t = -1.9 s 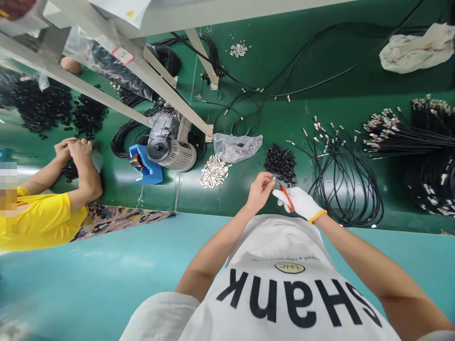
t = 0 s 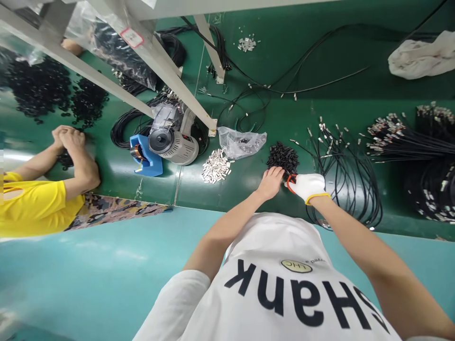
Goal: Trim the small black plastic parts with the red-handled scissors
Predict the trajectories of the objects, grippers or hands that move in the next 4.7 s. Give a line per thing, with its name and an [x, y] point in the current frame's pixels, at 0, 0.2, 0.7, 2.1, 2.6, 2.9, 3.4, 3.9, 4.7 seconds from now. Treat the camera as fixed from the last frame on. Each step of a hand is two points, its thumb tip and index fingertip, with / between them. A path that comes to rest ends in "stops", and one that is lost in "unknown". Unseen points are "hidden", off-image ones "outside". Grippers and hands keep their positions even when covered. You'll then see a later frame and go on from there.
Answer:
red-handled scissors: [290, 181] [297, 181] [299, 186] hidden hidden hidden [291, 192] [289, 197] [300, 199]
small black plastic part: hidden hidden hidden hidden hidden hidden [269, 175] [279, 183] [284, 183]
clear plastic bag of parts: [241, 143] [241, 143] [241, 143] hidden [243, 151] stops
left hand: [281, 180]/[286, 172] [269, 173]/[271, 165] [268, 167]/[270, 155] unknown

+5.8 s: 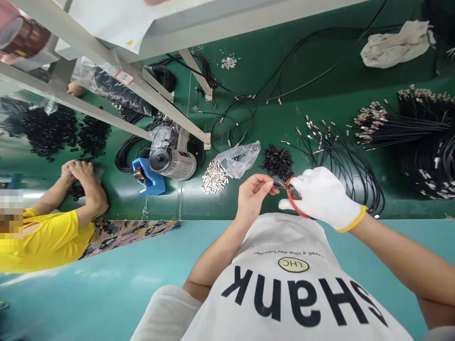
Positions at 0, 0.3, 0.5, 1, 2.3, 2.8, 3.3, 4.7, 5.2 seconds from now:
red-handled scissors: [291, 193] [291, 195] [291, 197] [290, 200] [290, 203] [289, 201] [290, 203] stops
small black plastic part: [275, 184] [276, 185] [275, 185] [277, 188] [277, 189] [278, 190] [277, 191] [281, 191] [282, 191]
left hand: [274, 183]/[272, 183] [275, 184]/[272, 184] [274, 183]/[271, 183] [276, 186]/[273, 186] [274, 187]/[274, 192] [275, 188]/[274, 192] [276, 189]/[274, 191] [280, 191]/[278, 194] [281, 190]/[278, 193]
right hand: [283, 202]/[301, 192] [283, 202]/[300, 194] [282, 202]/[300, 197] [280, 207]/[297, 204] [280, 208]/[294, 202] [280, 204]/[296, 202] [283, 204]/[298, 203] [282, 205]/[300, 204] [285, 203]/[302, 205]

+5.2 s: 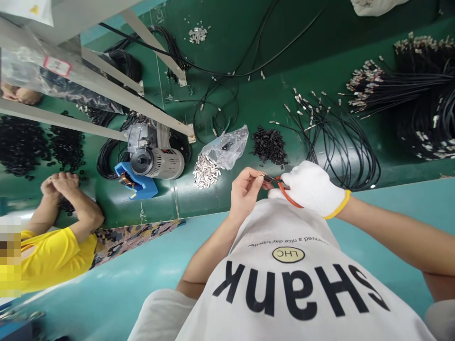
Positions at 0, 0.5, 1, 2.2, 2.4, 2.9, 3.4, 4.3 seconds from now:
red-handled scissors: [283, 189] [280, 189] [276, 175] [281, 157] [280, 158] [281, 167] [279, 172] [281, 176]
small black plastic part: [267, 178] [267, 178] [267, 168] [269, 159] [269, 160] [267, 162] [266, 161] [269, 164]
left hand: [266, 177]/[265, 180] [265, 177]/[264, 179] [267, 165]/[264, 168] [267, 157]/[267, 157] [267, 160]/[268, 159] [265, 162]/[265, 161] [263, 161]/[263, 161] [267, 163]/[265, 165]
right hand: [273, 190]/[293, 189] [269, 190]/[289, 189] [265, 177]/[280, 180] [273, 155]/[272, 167] [271, 159]/[272, 169] [269, 166]/[277, 170] [271, 177]/[287, 172] [275, 179]/[291, 177]

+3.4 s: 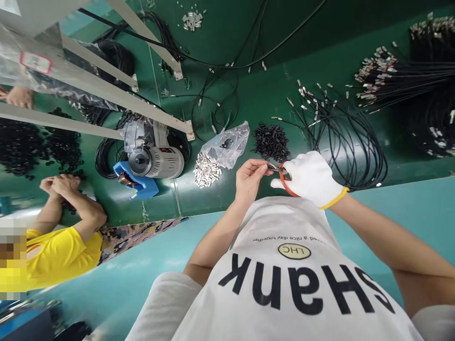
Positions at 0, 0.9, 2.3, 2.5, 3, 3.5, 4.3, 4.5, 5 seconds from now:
red-handled scissors: [283, 175] [285, 179] [284, 184] [282, 181] [278, 165] [277, 163] [283, 165] [284, 163] [285, 176]
small black plastic part: [269, 166] [273, 169] [274, 174] [273, 171] [270, 157] [269, 155] [265, 158] [269, 164] [269, 174]
left hand: [267, 166]/[266, 165] [271, 168]/[269, 169] [273, 173]/[271, 174] [271, 169]/[269, 170] [268, 155]/[267, 154] [269, 154]/[267, 153] [264, 156]/[262, 157] [267, 162]/[267, 161] [267, 173]/[267, 174]
right hand: [275, 182]/[292, 175] [279, 183]/[296, 180] [275, 186]/[293, 185] [273, 181]/[290, 181] [268, 165]/[280, 168] [269, 165]/[281, 165] [275, 166]/[286, 169] [274, 166]/[276, 173] [272, 178]/[280, 179]

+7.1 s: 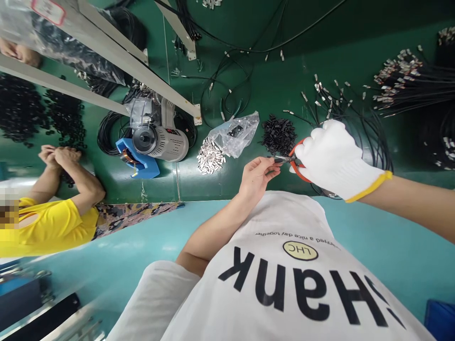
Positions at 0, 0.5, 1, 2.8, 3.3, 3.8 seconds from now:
red-handled scissors: [295, 163] [295, 163] [295, 165] hidden [299, 168] [294, 172]

